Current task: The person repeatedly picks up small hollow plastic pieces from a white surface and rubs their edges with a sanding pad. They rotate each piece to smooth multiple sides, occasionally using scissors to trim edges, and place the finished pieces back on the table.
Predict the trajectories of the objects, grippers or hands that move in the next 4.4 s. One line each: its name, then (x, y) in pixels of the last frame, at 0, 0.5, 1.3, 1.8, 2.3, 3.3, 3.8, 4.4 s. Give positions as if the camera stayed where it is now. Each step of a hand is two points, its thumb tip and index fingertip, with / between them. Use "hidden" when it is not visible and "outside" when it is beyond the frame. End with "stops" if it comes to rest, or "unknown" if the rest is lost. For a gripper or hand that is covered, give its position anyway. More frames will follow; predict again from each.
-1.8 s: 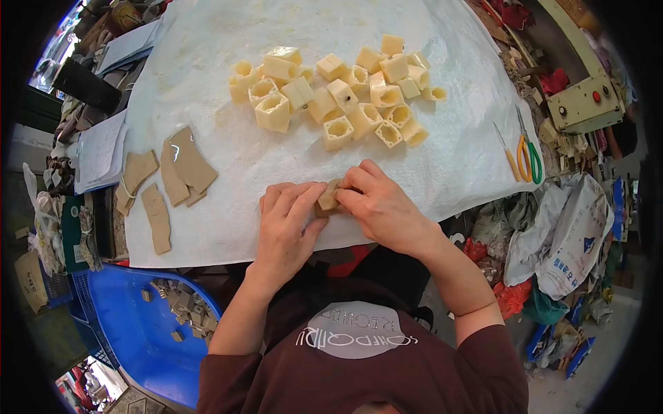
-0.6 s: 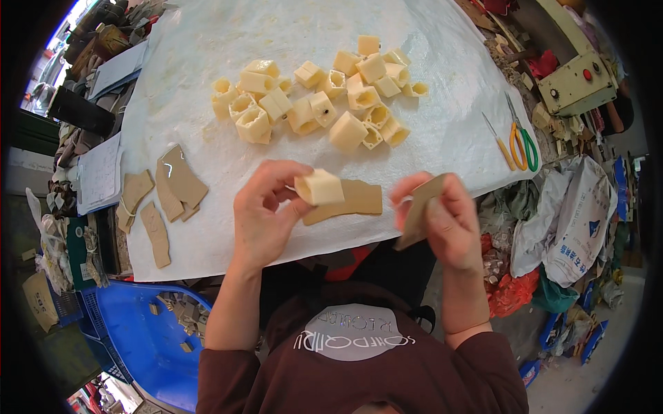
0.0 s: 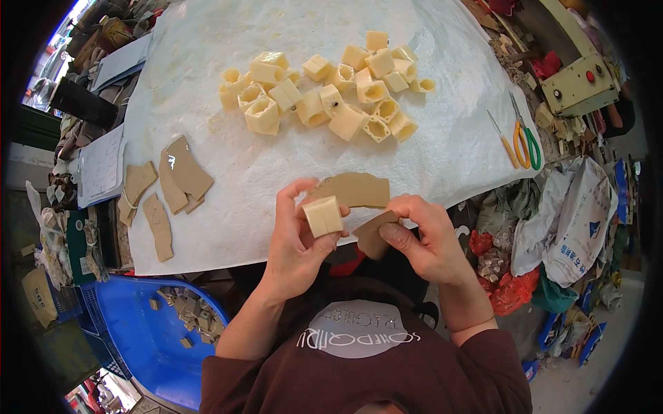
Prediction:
tan leather strip: (374, 234) (372, 245) (373, 243) (375, 237) (370, 229) (398, 226) (393, 227) (392, 215)
hollow cream plastic block: (323, 216) (337, 242) (342, 247) (351, 242) (343, 229) (350, 253) (353, 237) (361, 233)
left hand: (339, 234)/(323, 185) (340, 261)/(341, 226) (346, 264)/(350, 228) (353, 258)/(361, 223) (356, 248)/(353, 212) (353, 274)/(339, 255) (368, 255)/(350, 236) (373, 260)/(347, 222)
right hand: (380, 234)/(382, 223) (363, 251)/(370, 239) (367, 245)/(374, 233) (370, 238)/(376, 228) (363, 252)/(361, 209) (378, 239)/(372, 230) (374, 239)/(368, 226) (375, 229)/(383, 219)

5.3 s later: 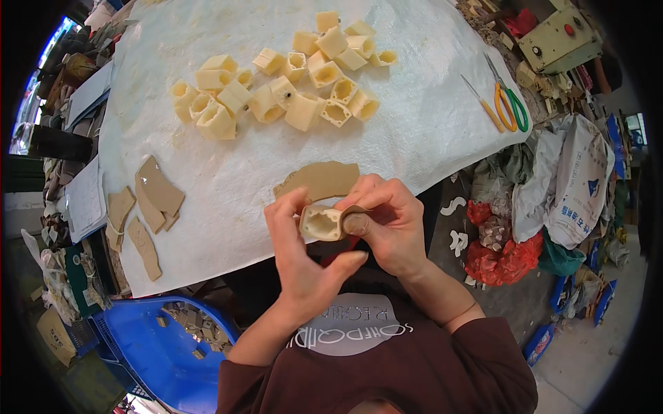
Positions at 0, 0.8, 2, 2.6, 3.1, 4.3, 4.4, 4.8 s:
tan leather strip: (350, 215) (320, 230) (317, 222) (317, 223) (318, 231) (331, 240) (334, 242) (335, 235)
hollow cream plastic block: (321, 224) (317, 237) (318, 227) (319, 227) (319, 232) (331, 240) (334, 242) (335, 235)
left hand: (354, 233)/(313, 199) (335, 240)/(321, 211) (335, 241)/(314, 202) (329, 244)/(318, 202) (328, 241)/(319, 204) (350, 254)/(328, 222) (354, 258)/(329, 224) (354, 247)/(322, 217)
right hand: (347, 219)/(350, 211) (329, 247)/(346, 234) (325, 253)/(340, 237) (333, 243)/(342, 241) (325, 235)/(339, 236) (355, 243)/(331, 202) (360, 240)/(333, 207) (363, 216)/(333, 189)

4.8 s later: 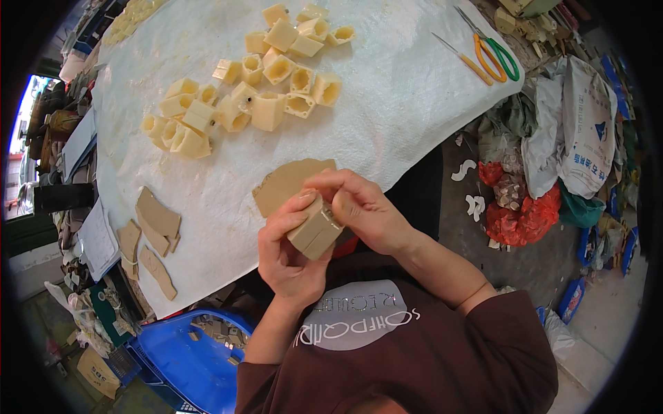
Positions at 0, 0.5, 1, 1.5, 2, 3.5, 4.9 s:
tan leather strip: (316, 231) (318, 219) (315, 217) (312, 213) (316, 221) (323, 238) (324, 249)
hollow cream plastic block: (316, 231) (318, 219) (315, 217) (312, 213) (316, 221) (315, 224) (318, 238)
left hand: (340, 239)/(299, 215) (339, 214)/(304, 211) (334, 212)/(305, 208) (330, 214)/(296, 205) (337, 223)/(301, 214) (318, 263)/(310, 179) (299, 222)/(321, 187)
right hand: (338, 207)/(308, 184) (334, 207)/(316, 196) (327, 216)/(310, 188) (321, 226)/(306, 185) (332, 213)/(314, 197) (323, 245)/(300, 207) (325, 257)/(308, 220)

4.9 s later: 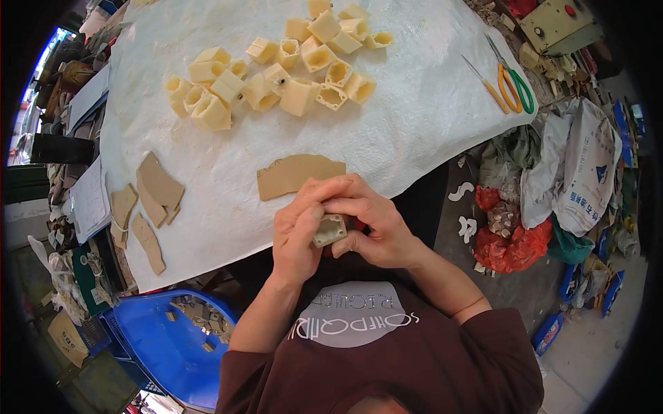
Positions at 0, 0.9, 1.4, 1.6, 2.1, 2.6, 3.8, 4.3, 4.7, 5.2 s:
tan leather strip: (334, 241) (329, 235) (363, 172) (341, 185) (332, 189) (343, 196) (344, 221) (352, 234) (237, 254) hidden
hollow cream plastic block: (329, 230) (325, 219) (348, 175) (326, 190) (332, 203) (333, 206) (346, 223) (347, 223) (235, 253) hidden
tan leather strip: (297, 173) (297, 173) (297, 173) (297, 173) (297, 173) (297, 173) (297, 173) (297, 173) (288, 174) (275, 182)
left hand: (314, 210)/(339, 180) (282, 200)/(328, 164) (319, 215)/(292, 153) (326, 203)/(312, 157) (305, 203)/(331, 170) (318, 206)/(329, 173) (343, 222)/(351, 198) (331, 213)/(342, 184) (222, 263)/(222, 235) (204, 320)/(195, 315)
right hand: (332, 250)/(323, 210) (328, 249)/(324, 211) (343, 206)/(345, 159) (340, 205)/(334, 171) (351, 200)/(337, 184) (353, 208)/(341, 186) (351, 208)/(323, 208) (355, 206)/(321, 200) (313, 209)/(314, 189) (302, 186)/(299, 181)

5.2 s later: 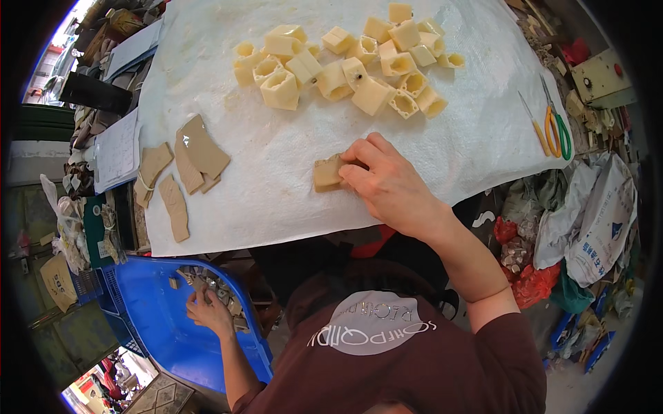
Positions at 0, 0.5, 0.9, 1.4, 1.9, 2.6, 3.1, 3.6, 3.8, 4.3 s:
tan leather strip: (329, 174) (352, 154) (458, 138) (442, 152) (437, 156) (392, 227) (395, 221) (395, 218) (388, 213) (379, 216)
hollow cream plastic block: (372, 95) (372, 95) (372, 95) (361, 119) (342, 145) (366, 222) (369, 227) (380, 224) (373, 211) (370, 205)
cream plastic block with corner holes: (404, 105) (404, 105) (404, 105) (386, 123) (401, 117) stops
left hand: (211, 295)/(202, 288) (327, 204)/(344, 184) (362, 117)/(386, 82) (349, 130)/(369, 100) (347, 167)/(343, 124) (377, 245)/(372, 200) (367, 245)/(379, 205) (395, 243)/(387, 199) (391, 234)/(381, 190) (373, 224)/(366, 203)
right hand: (355, 183)/(354, 178) (374, 168)/(372, 158) (461, 144)/(477, 129) (450, 151)/(450, 136) (438, 166)/(442, 151) (392, 232)/(397, 221) (399, 224)/(408, 210) (402, 230)/(401, 207) (394, 239)/(393, 193) (366, 276)/(362, 230)

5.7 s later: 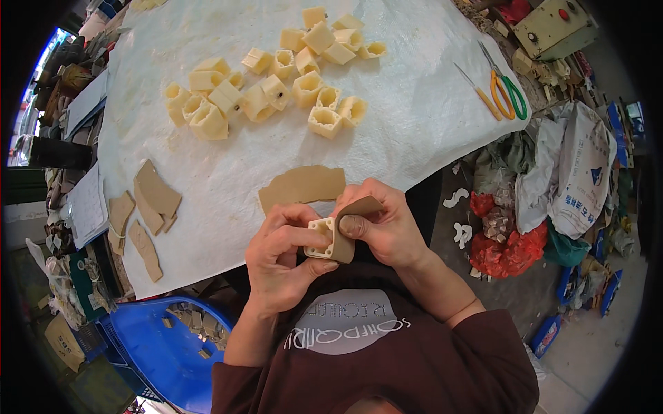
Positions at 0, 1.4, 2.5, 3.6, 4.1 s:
tan leather strip: (350, 219) (343, 207) (327, 226) (332, 219) (326, 214)
hollow cream plastic block: (322, 238) (332, 222) (327, 226) (332, 219) (326, 214)
left hand: (339, 265)/(327, 240) (353, 234)/(325, 194) (342, 236)/(318, 207) (352, 217)/(322, 208) (350, 214)/(314, 207)
right hand: (341, 225)/(348, 218) (353, 226)/(363, 216) (340, 223)/(351, 221) (349, 211)/(329, 195) (331, 232)/(322, 186)

